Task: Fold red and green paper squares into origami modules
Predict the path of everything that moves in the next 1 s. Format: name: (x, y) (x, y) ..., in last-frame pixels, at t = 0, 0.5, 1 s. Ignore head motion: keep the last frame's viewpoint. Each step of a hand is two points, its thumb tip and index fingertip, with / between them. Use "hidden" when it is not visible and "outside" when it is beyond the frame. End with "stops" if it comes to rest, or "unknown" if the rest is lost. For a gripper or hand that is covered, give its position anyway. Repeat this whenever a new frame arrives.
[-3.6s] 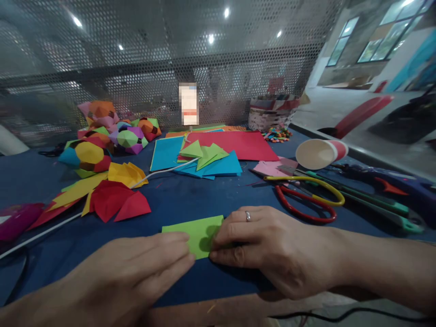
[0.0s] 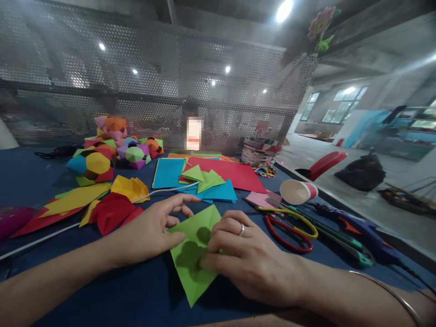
green paper square: (198, 252) (198, 246) (203, 243)
left hand: (191, 243)/(200, 206) (187, 245)/(201, 196) (172, 240)/(196, 231)
right hand: (219, 249)/(199, 263) (223, 245)/(224, 265) (239, 239)/(222, 251)

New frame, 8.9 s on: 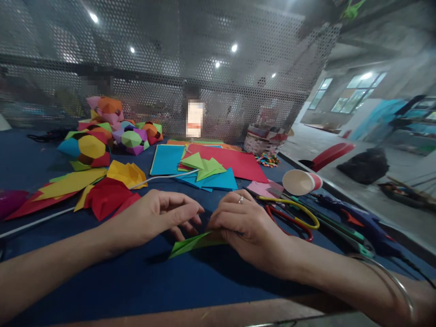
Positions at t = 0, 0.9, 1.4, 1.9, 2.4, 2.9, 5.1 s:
green paper square: (200, 242) (194, 237) (201, 235) (200, 234) (207, 233) (202, 230) (199, 231)
left hand: (204, 207)/(203, 218) (195, 227)/(207, 215) (181, 221)/(195, 216) (179, 224)/(193, 230) (193, 258)/(205, 233) unknown
right hand: (215, 220)/(209, 239) (218, 245)/(198, 244) (228, 232)/(226, 251) (223, 251)/(219, 264) (230, 236)/(221, 244) (235, 219)/(212, 216) (214, 244)/(216, 250)

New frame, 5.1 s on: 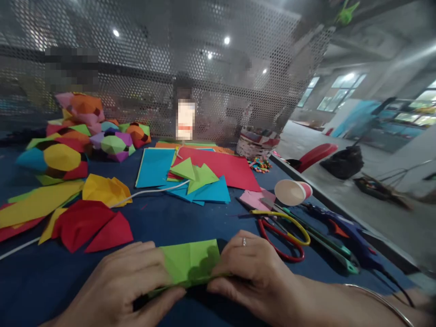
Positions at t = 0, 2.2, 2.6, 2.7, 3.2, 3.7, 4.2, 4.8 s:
green paper square: (189, 265) (191, 262) (192, 260) (192, 259) (188, 247) (189, 254) (190, 262) (188, 265)
right hand: (205, 288)/(208, 285) (212, 252)/(218, 258) (210, 253)/(216, 256) (210, 253)/(213, 253) (209, 279)/(190, 282) (212, 291)/(196, 288) (240, 287)/(215, 289) (247, 287)/(216, 290)

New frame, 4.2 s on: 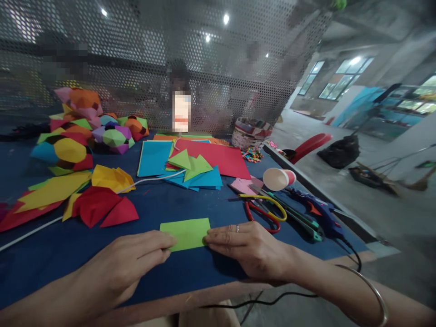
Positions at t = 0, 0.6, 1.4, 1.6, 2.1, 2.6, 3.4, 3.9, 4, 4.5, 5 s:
green paper square: (186, 233) (184, 236) (184, 236) (184, 236) (184, 225) (182, 243) (185, 228) stops
left hand: (138, 251)/(171, 260) (125, 256)/(162, 257) (133, 257)/(155, 262) (161, 235)/(176, 233) (162, 211)/(169, 225) (146, 243)/(165, 252) (170, 221)/(154, 235) (167, 219)/(154, 237) (167, 220)/(154, 237) (165, 219)/(153, 236) (180, 238)/(187, 238)
right hand: (224, 250)/(205, 252) (231, 251)/(206, 253) (221, 234)/(204, 232) (192, 244)/(197, 219) (178, 253)/(183, 224) (206, 249)/(203, 254) (197, 222)/(202, 225) (200, 223)/(205, 227) (201, 222)/(205, 226) (203, 224)/(206, 226) (201, 223)/(203, 223)

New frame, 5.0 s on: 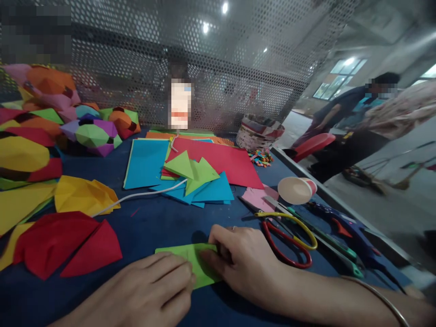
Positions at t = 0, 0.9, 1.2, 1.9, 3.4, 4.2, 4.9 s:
green paper square: (191, 263) (185, 259) (187, 266) (185, 272) (183, 270) (187, 279) (170, 257)
left hand: (182, 285)/(192, 280) (140, 308)/(182, 308) (120, 323)/(180, 318) outside/(152, 316) outside/(170, 318) outside (187, 230)/(185, 220)
right hand: (208, 252)/(212, 254) (205, 297)/(184, 291) (213, 286)/(188, 289) (242, 293)/(206, 288) (205, 308)/(182, 299) (242, 296)/(214, 294) (179, 258)/(180, 260)

